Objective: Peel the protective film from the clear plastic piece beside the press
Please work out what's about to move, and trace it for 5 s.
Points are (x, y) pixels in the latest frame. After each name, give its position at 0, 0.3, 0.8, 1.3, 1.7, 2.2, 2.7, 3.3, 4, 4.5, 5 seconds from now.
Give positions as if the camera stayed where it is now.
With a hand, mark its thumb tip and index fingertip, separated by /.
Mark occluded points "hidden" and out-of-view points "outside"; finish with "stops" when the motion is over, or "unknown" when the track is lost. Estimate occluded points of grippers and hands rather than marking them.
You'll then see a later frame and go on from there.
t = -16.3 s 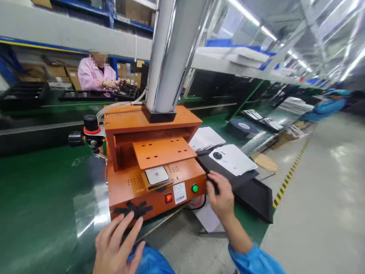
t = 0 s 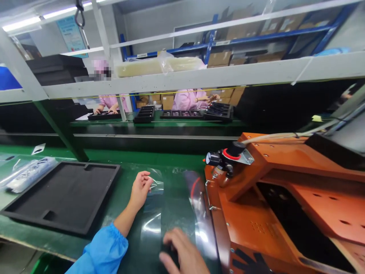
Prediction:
clear plastic film strip: (152, 209) (158, 200) (158, 199) (163, 207) (164, 209) (161, 213) (161, 213) (160, 211) (158, 212) (159, 216) (76, 233)
left hand: (152, 178)/(148, 175) (159, 184)/(150, 184) (160, 184)/(156, 177) (166, 193)/(164, 194) (168, 199)/(165, 201) (166, 202)/(163, 204) (167, 202)/(163, 205) (167, 200)/(164, 199) (166, 201)/(163, 201) (166, 198)/(166, 198) (65, 236)/(62, 233)
right hand: (165, 250)/(165, 246) (163, 197)/(168, 201) (164, 204)/(169, 206) (174, 199)/(176, 196) (173, 199)/(172, 195) (170, 200)/(168, 198) (170, 200)/(168, 201) (174, 198)/(171, 201) (170, 200)/(168, 202) (168, 202)/(167, 203) (158, 235)/(158, 238)

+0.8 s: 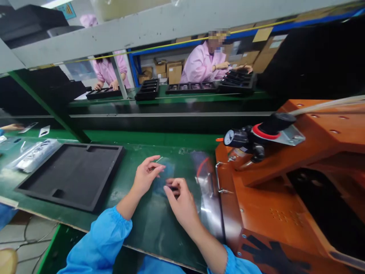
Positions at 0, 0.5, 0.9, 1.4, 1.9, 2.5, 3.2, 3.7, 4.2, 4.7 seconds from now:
clear plastic film strip: (161, 181) (166, 189) (167, 191) (164, 194) (164, 194) (163, 193) (162, 193) (162, 198) (82, 211) outside
left hand: (164, 167)/(159, 158) (170, 175)/(167, 176) (172, 181)/(169, 183) (170, 183)/(166, 185) (171, 184)/(166, 186) (170, 182)/(167, 180) (170, 183)/(166, 182) (170, 181)/(170, 179) (71, 215)/(69, 212) outside
right hand: (168, 186)/(173, 187) (178, 181)/(181, 177) (177, 181)/(176, 178) (174, 182)/(171, 180) (174, 182)/(171, 182) (178, 180)/(174, 183) (174, 181)/(172, 183) (172, 184)/(171, 185) (161, 217)/(161, 219) (159, 225)/(158, 227)

